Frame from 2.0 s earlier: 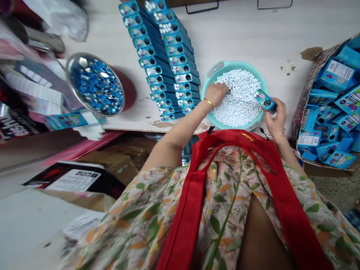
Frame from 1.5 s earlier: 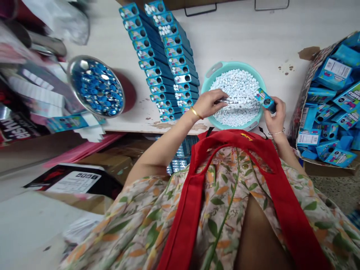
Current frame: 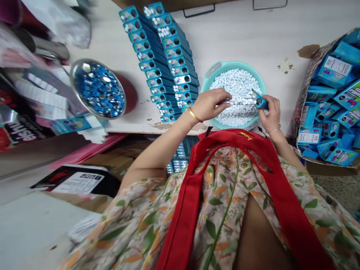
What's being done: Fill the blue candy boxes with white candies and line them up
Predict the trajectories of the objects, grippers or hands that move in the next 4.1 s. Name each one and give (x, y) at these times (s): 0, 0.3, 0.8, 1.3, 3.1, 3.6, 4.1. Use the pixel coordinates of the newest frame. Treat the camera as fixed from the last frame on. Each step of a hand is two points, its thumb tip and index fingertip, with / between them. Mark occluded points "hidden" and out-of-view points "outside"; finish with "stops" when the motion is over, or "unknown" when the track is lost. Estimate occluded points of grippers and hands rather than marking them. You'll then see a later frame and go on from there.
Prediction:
narrow metal scoop: (238, 102) (243, 102) (230, 105) (236, 104) (184, 109) (217, 114) (235, 110)
blue candy box: (260, 101) (252, 102) (265, 102) (261, 100) (191, 116) stops
blue candy box: hidden hidden hidden hidden (358, 95) (340, 106) (280, 97)
left hand: (227, 104)/(230, 101) (236, 101)/(237, 105) (225, 109)/(226, 106) (226, 106)/(228, 103) (187, 118)/(182, 109) (211, 118)/(211, 116) (235, 112)/(236, 109)
right hand: (258, 108)/(260, 98) (251, 109)/(251, 98) (262, 108)/(265, 97) (259, 107)/(261, 97) (356, 85)/outside (340, 101)/(351, 99) (282, 105)/(279, 103)

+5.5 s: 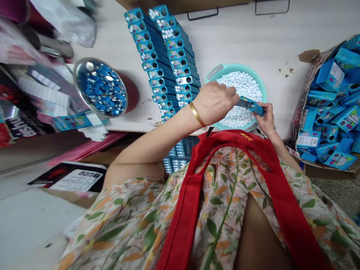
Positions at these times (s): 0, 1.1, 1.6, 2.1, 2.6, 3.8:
narrow metal scoop: (243, 103) (236, 103) (237, 97) (235, 105) (238, 104) (229, 101)
blue candy box: (253, 106) (253, 103) (256, 105) (264, 101) (255, 105) (252, 113)
left hand: (231, 100)/(233, 103) (226, 106)/(229, 102) (223, 101)/(226, 100) (235, 107)/(237, 105) (228, 106)/(230, 104) (222, 105)/(224, 101)
right hand: (252, 114)/(258, 106) (256, 111)/(257, 103) (256, 112)/(257, 104) (262, 110)/(268, 102) (256, 114)/(256, 104) (251, 121)/(255, 112)

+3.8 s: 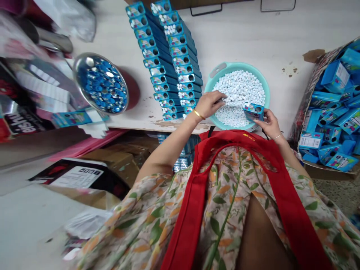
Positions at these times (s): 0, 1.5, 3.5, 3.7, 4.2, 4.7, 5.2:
narrow metal scoop: (232, 100) (240, 102) (207, 11) (223, 51) (237, 99) (239, 101) (239, 102)
blue candy box: (254, 113) (264, 104) (205, 24) (200, 18) stops
blue candy box: hidden hidden hidden hidden (270, 137) (272, 115) (255, 103)
left hand: (224, 104)/(226, 100) (228, 105)/(231, 101) (201, 28)/(201, 13) (211, 57)/(215, 53) (233, 103)/(235, 101) (239, 103)/(241, 99) (230, 105)/(233, 101)
right hand: (253, 121)/(257, 111) (262, 112)/(266, 103) unknown

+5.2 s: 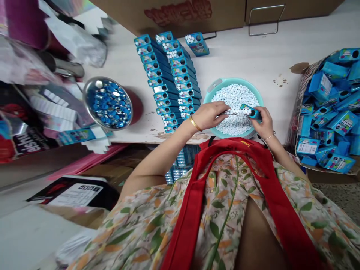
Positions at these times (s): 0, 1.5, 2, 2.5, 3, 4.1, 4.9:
narrow metal scoop: (235, 112) (233, 112) (231, 103) (234, 113) (236, 112) (236, 117) (223, 107)
blue candy box: (250, 112) (250, 109) (249, 110) (262, 105) (246, 111) (257, 108) (255, 109)
left hand: (227, 115)/(229, 111) (226, 116)/(228, 113) (222, 106)/(221, 106) (233, 115)/(235, 112) (227, 114)/(229, 112) (226, 120)/(228, 117) (217, 110)/(220, 108)
right hand: (250, 118)/(252, 109) (249, 116)/(251, 107) (248, 116)/(250, 108) (260, 112)/(265, 104) (247, 117)/(248, 107) (255, 115)/(259, 106) (253, 117)/(257, 107)

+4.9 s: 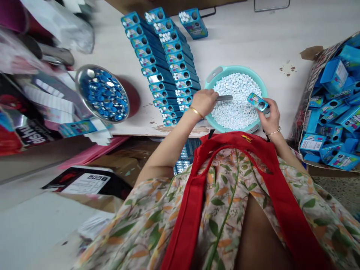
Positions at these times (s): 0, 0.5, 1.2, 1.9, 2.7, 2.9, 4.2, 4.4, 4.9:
narrow metal scoop: (224, 98) (243, 108) (237, 110) (253, 76) (223, 84) (220, 118) (240, 108) (244, 108) (224, 100)
blue candy box: (258, 103) (267, 100) (244, 109) (253, 82) (197, 30) stops
blue candy box: hidden hidden hidden hidden hidden (312, 131) (251, 108) (249, 108) (259, 105)
left hand: (218, 102)/(220, 100) (235, 109)/(237, 106) (226, 110)/(225, 115) (239, 87)/(240, 78) (214, 89)/(215, 85) (214, 122)/(215, 119) (231, 112)/(233, 108) (235, 109)/(236, 110) (217, 104)/(220, 102)
right hand: (256, 110)/(261, 100) (263, 108)/(270, 98) (243, 115)/(241, 105) (312, 116)/(342, 101) unknown

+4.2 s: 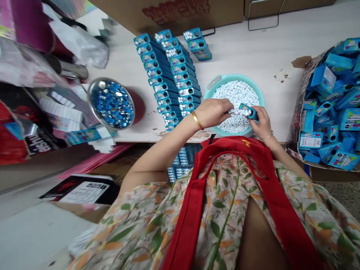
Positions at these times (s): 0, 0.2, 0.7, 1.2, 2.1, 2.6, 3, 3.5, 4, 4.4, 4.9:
narrow metal scoop: (237, 112) (241, 111) (223, 105) (238, 110) (226, 110) (238, 112) (248, 105) (237, 111) (230, 102) (240, 109) (236, 109)
blue candy box: (249, 112) (247, 112) (256, 108) (264, 106) (254, 107) (274, 103) (272, 100) (250, 109) (248, 109) (265, 103) (249, 107)
left hand: (229, 116)/(231, 112) (233, 111)/(234, 113) (216, 110)/(219, 108) (229, 113)/(230, 109) (219, 112)/(221, 110) (232, 115)/(234, 114) (238, 110)/(242, 104) (227, 116)/(230, 113) (219, 107)/(222, 105) (237, 113)/(240, 110) (227, 113)/(230, 110)
right hand: (247, 117)/(247, 108) (246, 118)/(246, 108) (254, 114)/(257, 105) (259, 112)/(266, 103) (254, 114)/(256, 104) (266, 112)/(277, 102) (271, 111)/(282, 96) (249, 114)/(249, 105) (248, 114)/(249, 106) (260, 109)/(267, 101) (251, 113)/(252, 104)

